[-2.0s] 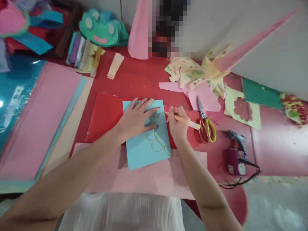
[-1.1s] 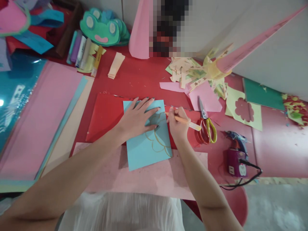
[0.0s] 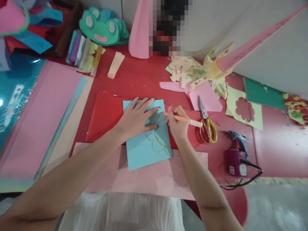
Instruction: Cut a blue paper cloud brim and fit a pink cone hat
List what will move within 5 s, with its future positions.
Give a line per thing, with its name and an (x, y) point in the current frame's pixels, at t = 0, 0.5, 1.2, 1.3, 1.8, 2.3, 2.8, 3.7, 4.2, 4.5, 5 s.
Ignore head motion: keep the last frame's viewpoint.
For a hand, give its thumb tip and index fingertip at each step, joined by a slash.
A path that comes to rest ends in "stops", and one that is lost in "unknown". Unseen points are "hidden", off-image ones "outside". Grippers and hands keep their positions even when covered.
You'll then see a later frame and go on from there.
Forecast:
light blue paper with cloud outline: (147, 135) (147, 135) (147, 134) (147, 135) hidden hidden hidden (147, 135) (147, 135) (146, 136) (156, 116)
orange marker pen: (184, 119) (185, 119) (185, 119) (186, 119) (186, 118) (185, 119) (186, 121) (187, 118) (178, 117) (180, 114) (196, 116)
right hand: (170, 108)/(174, 118) (172, 107)/(175, 117) (173, 108)/(176, 118) (175, 107)/(178, 117) (173, 107)/(177, 117) (173, 108)/(176, 118) (173, 108)/(176, 118) (172, 107)/(176, 117) (170, 106)/(167, 106) (166, 108)/(171, 104) (187, 108)/(192, 107)

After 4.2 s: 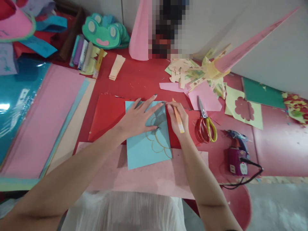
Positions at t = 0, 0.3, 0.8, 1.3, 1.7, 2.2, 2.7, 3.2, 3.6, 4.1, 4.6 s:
light blue paper with cloud outline: (148, 135) (147, 135) (156, 115) (144, 115) (141, 117) stops
orange marker pen: (178, 117) (180, 114) (196, 116) (202, 122) (181, 110) (177, 114) stops
left hand: (156, 125)/(162, 103) (159, 122)/(163, 102) (142, 102)/(144, 83) (141, 99)/(148, 96) (141, 104)/(148, 101) stops
right hand: (170, 106)/(167, 106) (166, 108)/(171, 104) (186, 107)/(192, 107) (191, 106)/(184, 106) (166, 101)/(165, 112) (160, 107)/(167, 117) (160, 108)/(168, 117) (162, 109)/(170, 117) stops

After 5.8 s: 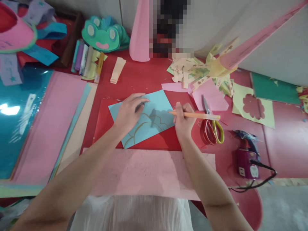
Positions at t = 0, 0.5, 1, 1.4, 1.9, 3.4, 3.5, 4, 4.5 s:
light blue paper with cloud outline: (143, 119) (145, 118) (153, 112) (170, 91) (170, 90) (169, 104) stops
orange marker pen: (195, 116) (190, 115) (184, 115) (198, 111) (198, 110) (191, 122) (181, 120) (175, 121) (172, 123)
left hand: (142, 104)/(149, 102) (130, 94)/(136, 91) (135, 92)/(135, 82) (128, 86)/(131, 82) (134, 92)/(134, 91) (146, 111)/(148, 113) stops
right hand: (178, 103)/(181, 116) (184, 100)/(181, 101) (175, 105)/(181, 106) (194, 98)/(199, 103) (193, 98)/(199, 104) (177, 106)/(167, 111) (166, 108)/(162, 112) (161, 113)/(166, 122) (156, 114)/(163, 124)

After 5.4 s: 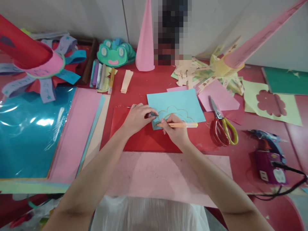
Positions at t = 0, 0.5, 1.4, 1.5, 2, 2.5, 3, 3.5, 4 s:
orange marker pen: (178, 125) (178, 125) (185, 130) (186, 126) (182, 127) (182, 125) (177, 127) stops
right hand: (161, 119)/(168, 127) (161, 119)/(168, 127) (165, 118)/(167, 128) (167, 115)/(168, 125) (165, 118)/(173, 127) (163, 117)/(171, 126) (158, 121)/(167, 128) stops

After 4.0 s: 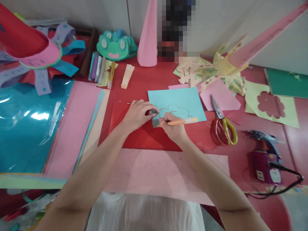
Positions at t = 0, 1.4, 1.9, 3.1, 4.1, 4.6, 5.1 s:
orange marker pen: (178, 123) (176, 121) (176, 122) (188, 114) (176, 123) (174, 123) (179, 122)
right hand: (159, 118)/(168, 125) (158, 119)/(167, 127) (158, 119)/(168, 126) (183, 103)/(176, 111) (158, 116)/(166, 125) (157, 117)/(166, 125) (159, 116)/(163, 126)

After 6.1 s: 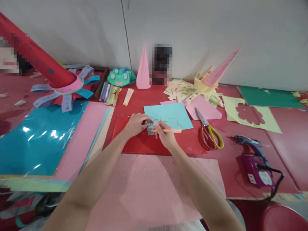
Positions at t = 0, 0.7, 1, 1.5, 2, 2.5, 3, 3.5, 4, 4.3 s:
orange marker pen: (167, 130) (168, 130) (169, 127) (167, 129) (167, 129) (166, 130) (166, 129) (177, 129) (172, 127) (170, 127)
left hand: (150, 122)/(152, 122) (152, 124)/(153, 124) (151, 123)/(151, 124) (149, 122)/(150, 121) (147, 128)/(149, 125) (146, 128)/(150, 127) stops
right hand: (154, 123)/(155, 132) (155, 123)/(157, 132) (155, 120)/(160, 130) (153, 122)/(160, 131) (154, 123)/(161, 132) (154, 124)/(160, 132) (154, 124)/(160, 133) (166, 118)/(165, 127) (160, 121)/(166, 130) (159, 123)/(164, 130)

